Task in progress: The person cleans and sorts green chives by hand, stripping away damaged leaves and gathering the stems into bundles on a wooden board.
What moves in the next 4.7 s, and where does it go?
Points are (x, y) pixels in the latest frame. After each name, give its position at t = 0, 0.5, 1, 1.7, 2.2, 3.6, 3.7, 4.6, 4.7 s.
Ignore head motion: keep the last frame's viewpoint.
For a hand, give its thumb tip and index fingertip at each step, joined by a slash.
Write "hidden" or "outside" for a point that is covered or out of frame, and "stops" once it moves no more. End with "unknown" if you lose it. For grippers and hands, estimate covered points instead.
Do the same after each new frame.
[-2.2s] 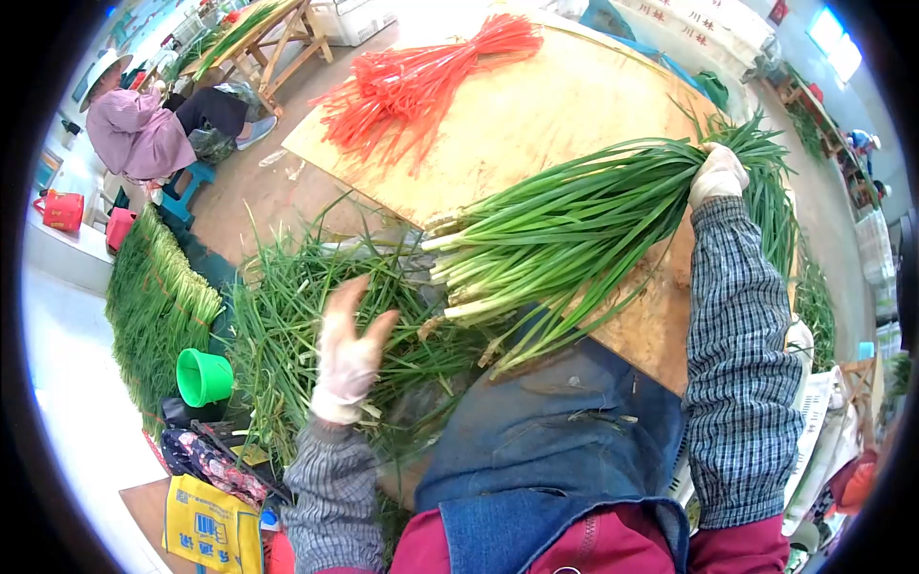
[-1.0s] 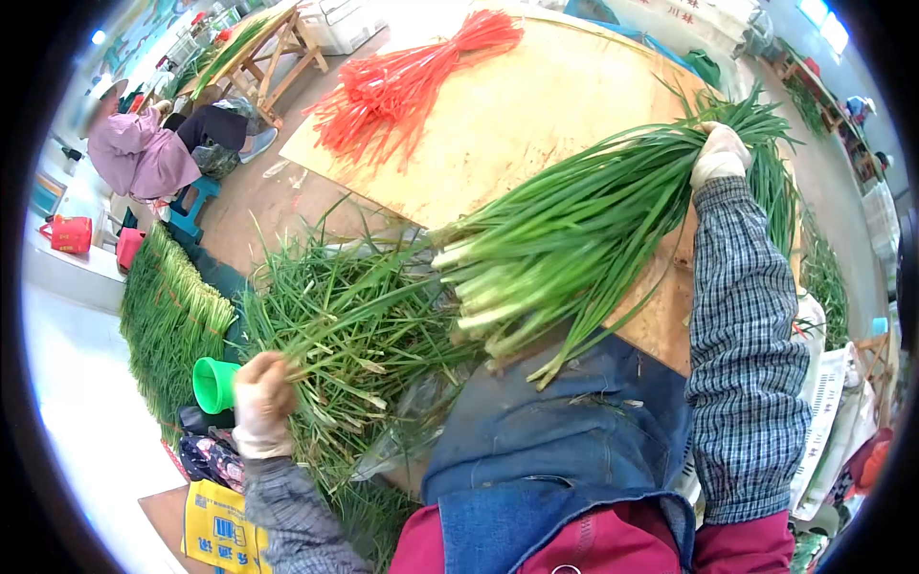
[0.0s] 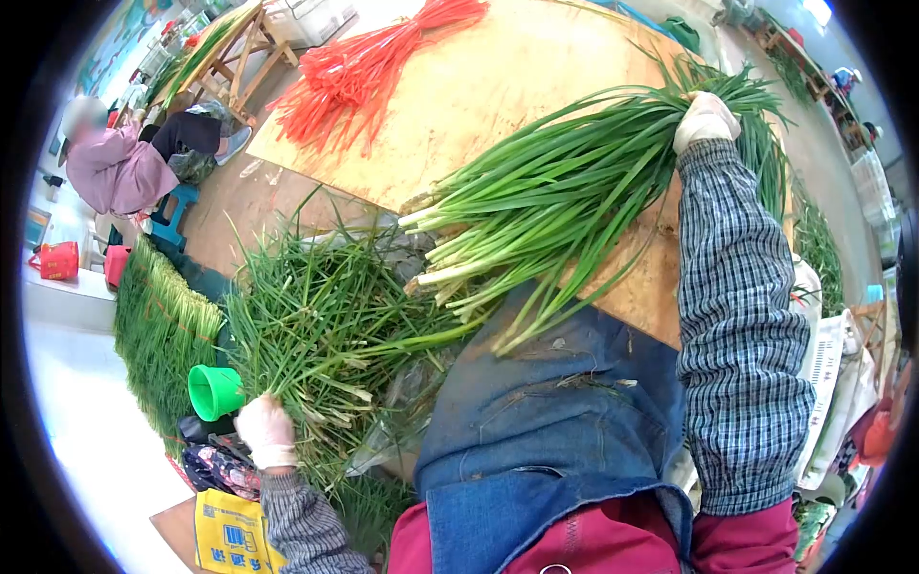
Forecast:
left hand: (279, 407)/(273, 400) (524, 397)/(516, 387) (458, 272)/(446, 270) (317, 345)/(301, 323) (247, 361)/(248, 361) (279, 351)/(269, 326) (346, 302)/(345, 283) (375, 249)/(376, 244) (348, 266)/(348, 266)
right hand: (682, 126)/(692, 115) (681, 128)/(693, 116) (683, 126)/(697, 116) (684, 115)/(692, 106) (680, 116)/(689, 107) (687, 75)/(683, 83) (686, 72)/(687, 78) (662, 47)/(662, 49) (659, 46)/(660, 50)

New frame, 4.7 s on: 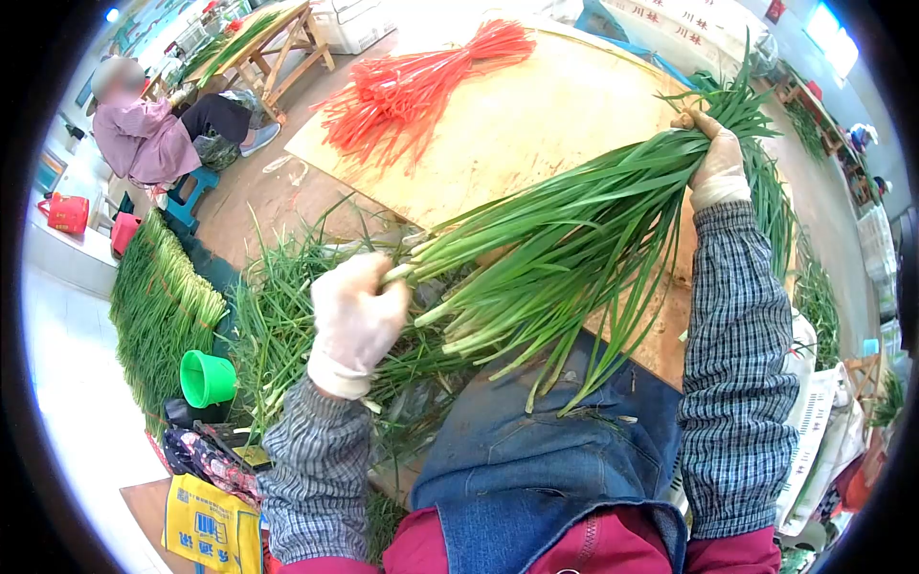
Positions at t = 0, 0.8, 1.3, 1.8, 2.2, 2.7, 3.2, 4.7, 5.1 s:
large bunch of green chives: (586, 232) (620, 238) (629, 244) (634, 249) (633, 249) (634, 252) (643, 249) (631, 249) (624, 250)
left hand: (393, 279)/(392, 279) (396, 284)/(398, 279) (497, 321)/(502, 302) (242, 257)/(267, 240) (482, 312)/(489, 295) (459, 364)/(463, 319) (531, 361)/(525, 353) (483, 289)/(481, 284) (329, 343)/(318, 342)
right hand: (692, 108)/(693, 112) (760, 117)/(736, 99) (772, 118)/(748, 97) (782, 115)/(747, 84) (785, 130)/(750, 91) (768, 120)/(745, 97) (772, 122)/(744, 94) (745, 123)/(727, 113) (742, 120)/(725, 111)

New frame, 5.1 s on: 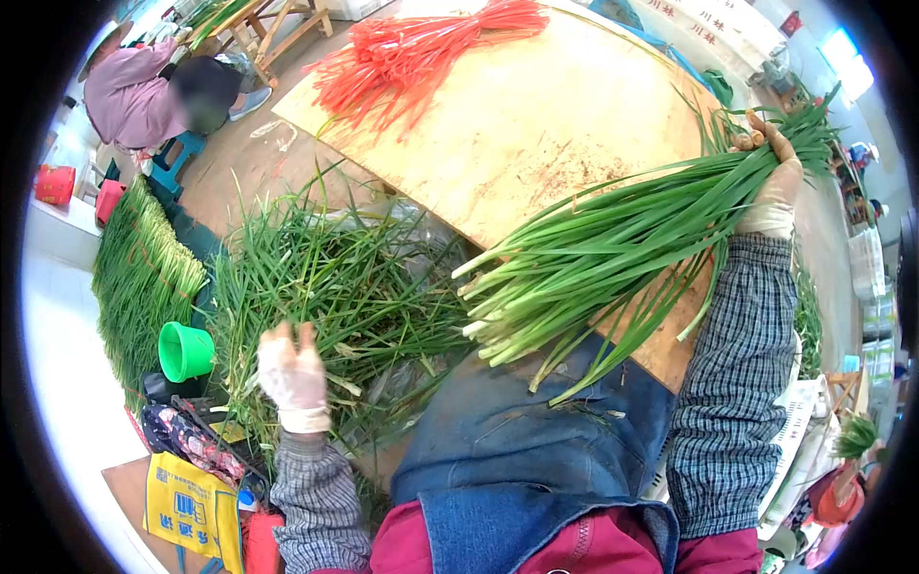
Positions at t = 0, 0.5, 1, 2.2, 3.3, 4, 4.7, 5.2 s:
large bunch of green chives: (629, 241) (637, 238) (631, 239) (662, 227) (638, 230) (629, 242) (609, 238) (599, 242)
left hand: (309, 321)/(298, 320) (500, 270)/(504, 260) (338, 329)/(327, 331) (530, 248)/(515, 206) (166, 263)/(174, 249) (317, 333)/(320, 307) (451, 306)/(447, 282) (334, 288)/(333, 287)
right hand: (765, 126)/(748, 114) (766, 124)/(751, 114) (768, 123)/(749, 110) (792, 110)/(767, 91) (769, 94)/(746, 82) (761, 106)/(744, 98) (740, 122)/(738, 125) (732, 125)/(735, 126)

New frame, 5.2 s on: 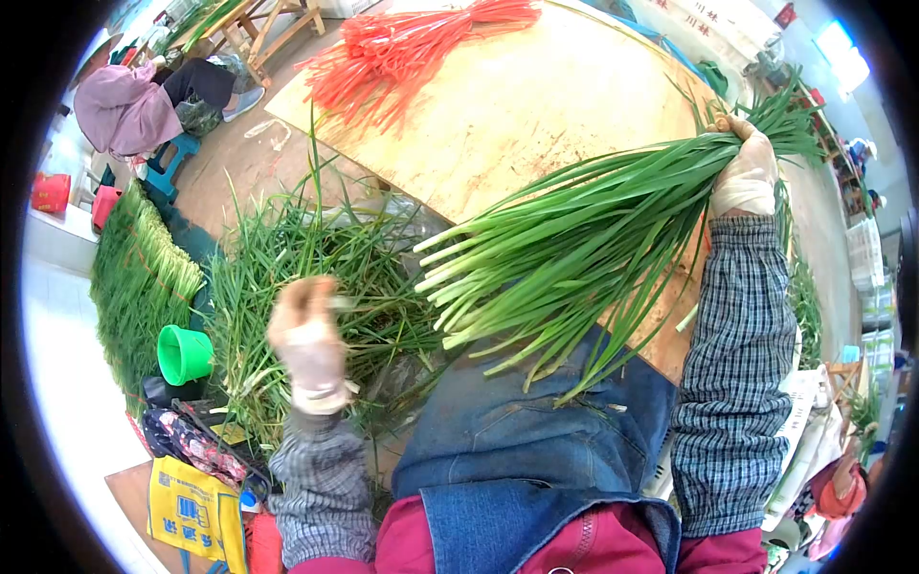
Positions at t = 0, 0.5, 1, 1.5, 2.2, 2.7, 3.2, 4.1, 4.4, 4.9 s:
large bunch of green chives: (596, 234) (603, 229) (586, 211) (547, 178) (548, 144) stops
small bunch of green chives: hidden hidden hidden hidden (640, 263) (645, 245) (649, 264) (629, 257) (649, 268) (625, 266)
left hand: (327, 286)/(327, 285) (461, 281)/(459, 270) (398, 218)/(390, 188) (417, 244)/(427, 212) (578, 337)/(575, 339) (612, 332)/(597, 332) (586, 371)/(590, 367) (560, 359)/(570, 354) (498, 297)/(498, 283) (515, 349)/(516, 343)
right hand: (729, 114)/(732, 114) (736, 111)/(730, 112) (705, 93)/(700, 97) (661, 25)/(668, 20) (603, 333)/(589, 339) (602, 357)/(610, 346) (622, 332)/(601, 335) (580, 314)/(568, 326) (615, 317)/(589, 313) (571, 320)/(548, 321)

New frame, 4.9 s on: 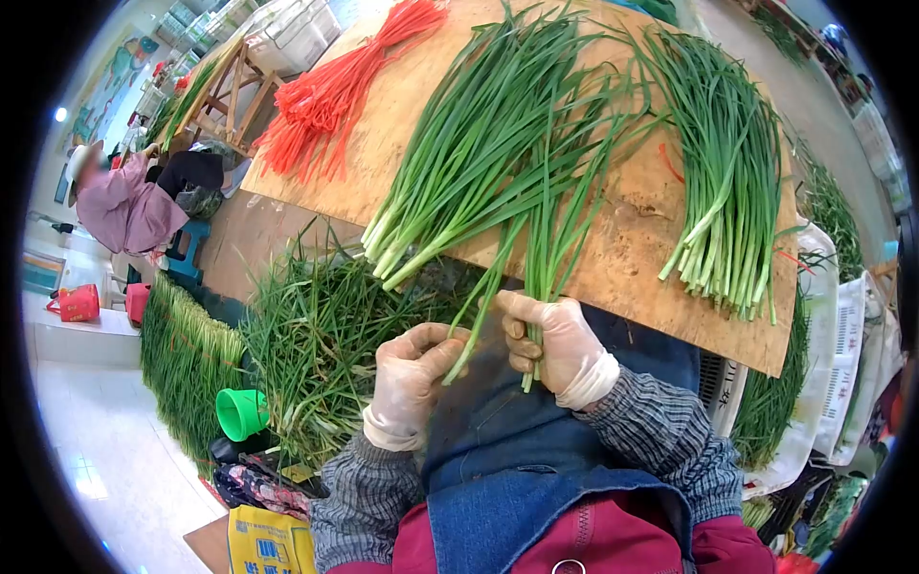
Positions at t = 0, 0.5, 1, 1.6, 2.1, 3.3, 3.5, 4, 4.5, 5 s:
left hand: (460, 340)/(466, 333) (295, 399)/(289, 393) (463, 317)/(456, 312) (480, 341)/(485, 335) (444, 299)/(437, 292) (301, 365)/(307, 362) (314, 382)/(306, 376) (502, 330)/(504, 329) (494, 318)/(494, 319) (509, 335)/(512, 336)
right hand: (509, 300)/(493, 306) (535, 295)/(511, 294) (529, 281)/(511, 286) (529, 301)/(512, 292) (542, 293)/(522, 290) (538, 289)/(521, 277) (535, 289)/(515, 273) (526, 305)/(519, 295) (529, 302)/(531, 300) (530, 301)/(519, 290)

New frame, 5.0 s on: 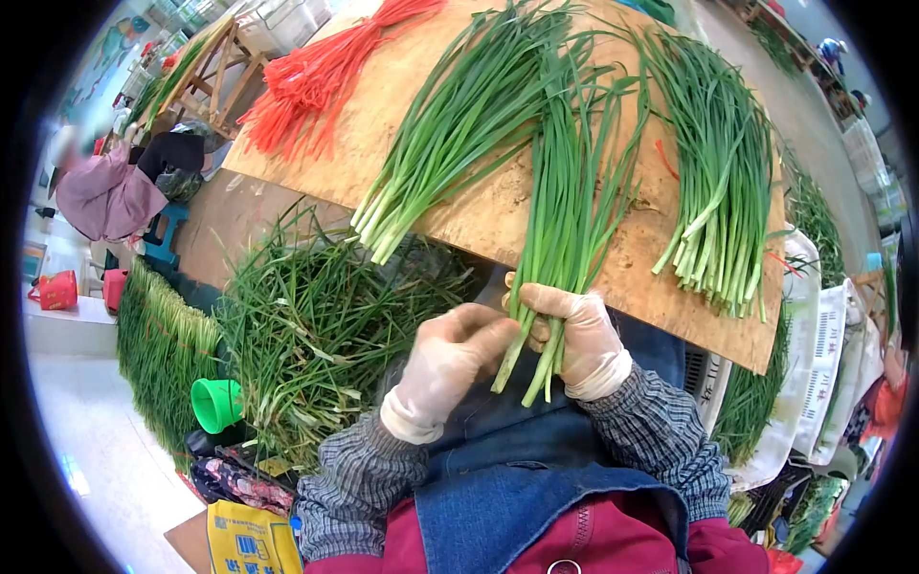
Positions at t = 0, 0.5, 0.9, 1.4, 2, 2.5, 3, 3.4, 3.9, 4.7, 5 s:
large bunch of green chives: (452, 122) (452, 122) (452, 122) (452, 122) (452, 122) (452, 122) (452, 122) (452, 122) (435, 109) (443, 135) (443, 135)
small bunch of green chives: (570, 227) (572, 218) (568, 207) (552, 213) (559, 223) (556, 215) (552, 214) (544, 216) (611, 174) (575, 200) (582, 198)
left hand: (506, 325)/(507, 326) (278, 378)/(294, 379) (410, 257)/(390, 236) (480, 335)/(466, 308) (471, 329)/(475, 329) (407, 282)/(398, 266) (465, 343)/(467, 300) (394, 345)/(397, 308) (393, 227)/(381, 224) (515, 352)/(512, 303) (505, 293)/(520, 266)
right hand: (528, 289)/(516, 278) (532, 284)/(519, 276) (539, 283)/(517, 267) (512, 277)/(507, 271) (504, 288)/(507, 287) (528, 289)/(505, 277) (532, 269)/(506, 269) (518, 294)/(495, 281) (608, 264)/(553, 244) (570, 293)/(524, 275) (603, 292)/(537, 271)

